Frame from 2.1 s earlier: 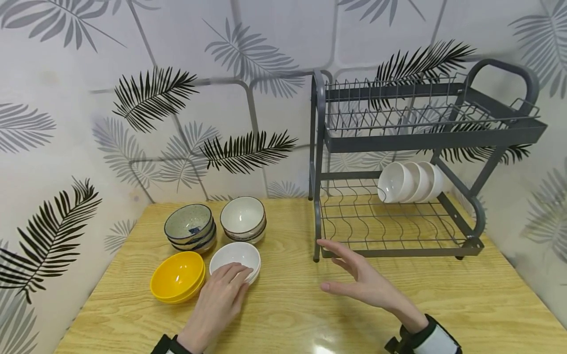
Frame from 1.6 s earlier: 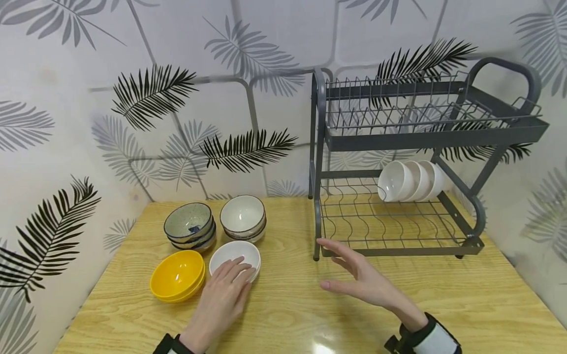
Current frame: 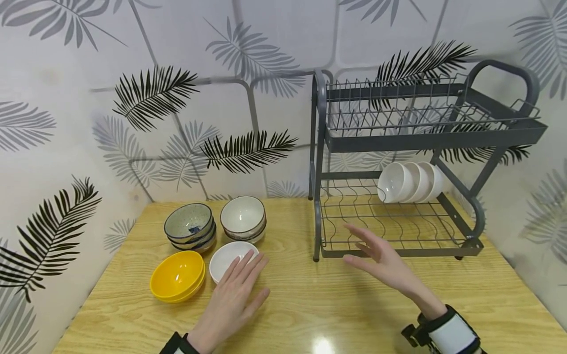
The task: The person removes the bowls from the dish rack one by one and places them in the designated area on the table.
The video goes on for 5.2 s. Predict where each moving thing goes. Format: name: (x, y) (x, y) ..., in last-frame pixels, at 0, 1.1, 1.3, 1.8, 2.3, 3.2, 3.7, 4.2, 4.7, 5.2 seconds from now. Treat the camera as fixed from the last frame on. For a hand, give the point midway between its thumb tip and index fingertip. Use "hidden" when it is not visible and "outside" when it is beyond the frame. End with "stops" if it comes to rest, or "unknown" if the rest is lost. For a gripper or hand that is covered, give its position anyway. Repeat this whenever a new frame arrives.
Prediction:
right hand: (343, 235) (372, 217) unknown

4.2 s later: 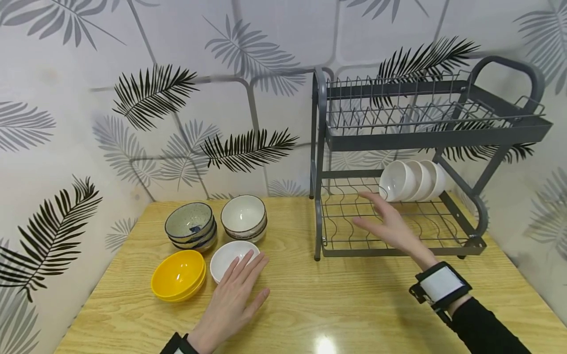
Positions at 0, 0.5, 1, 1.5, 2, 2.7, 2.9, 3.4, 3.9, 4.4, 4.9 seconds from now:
right hand: (351, 203) (345, 205) (340, 205) (329, 206) (320, 208) (311, 214) (311, 213) (315, 211) (364, 180) (383, 173) (380, 184)

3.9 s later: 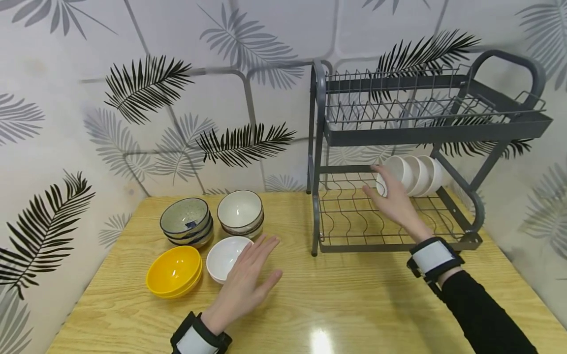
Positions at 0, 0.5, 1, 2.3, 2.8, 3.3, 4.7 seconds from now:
white bowl: (395, 173) (390, 175) (388, 176) (389, 174) (389, 174) (389, 167) (314, 256)
left hand: (282, 249) (280, 249) (278, 249) (276, 250) (276, 249) (278, 248) (309, 280)
right hand: (362, 176) (381, 169) (378, 179) (385, 179) (388, 169) (395, 153) (331, 220)

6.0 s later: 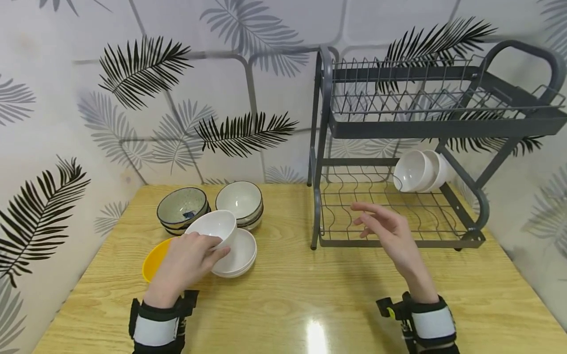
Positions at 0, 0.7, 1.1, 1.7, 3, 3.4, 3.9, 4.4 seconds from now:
white bowl: (212, 232) (232, 244) (230, 245) stops
left hand: (230, 249) (251, 256) (249, 259) (250, 261) (264, 239) (277, 240) stops
right hand: (353, 207) (354, 208) (355, 208) (358, 208) (397, 184) (407, 166) (407, 160) (403, 161)

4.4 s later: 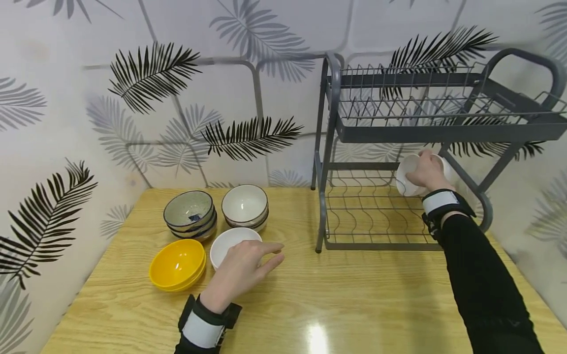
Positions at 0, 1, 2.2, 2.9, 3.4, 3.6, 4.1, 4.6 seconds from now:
white bowl: (410, 175) (412, 174) (393, 191) (339, 247) (326, 261) (321, 263) (312, 260) (287, 248)
left hand: (286, 246) (285, 246) (286, 243) (313, 251) (330, 282) (327, 287) (318, 287) (298, 269)
right hand: (406, 165) (397, 163) (407, 172) (342, 216) (321, 225) (319, 226) (322, 222) (330, 215)

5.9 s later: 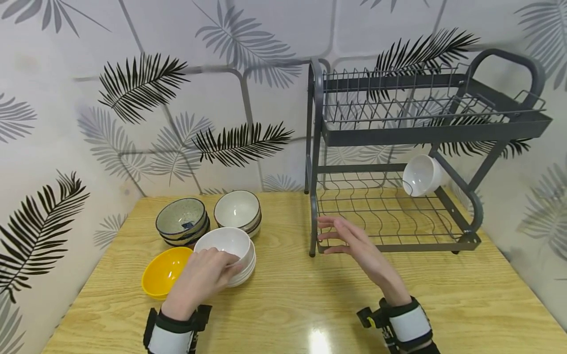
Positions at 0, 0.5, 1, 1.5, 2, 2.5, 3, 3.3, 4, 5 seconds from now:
left hand: (243, 264) (243, 268) (245, 269) (245, 270) (251, 268) (261, 246) stops

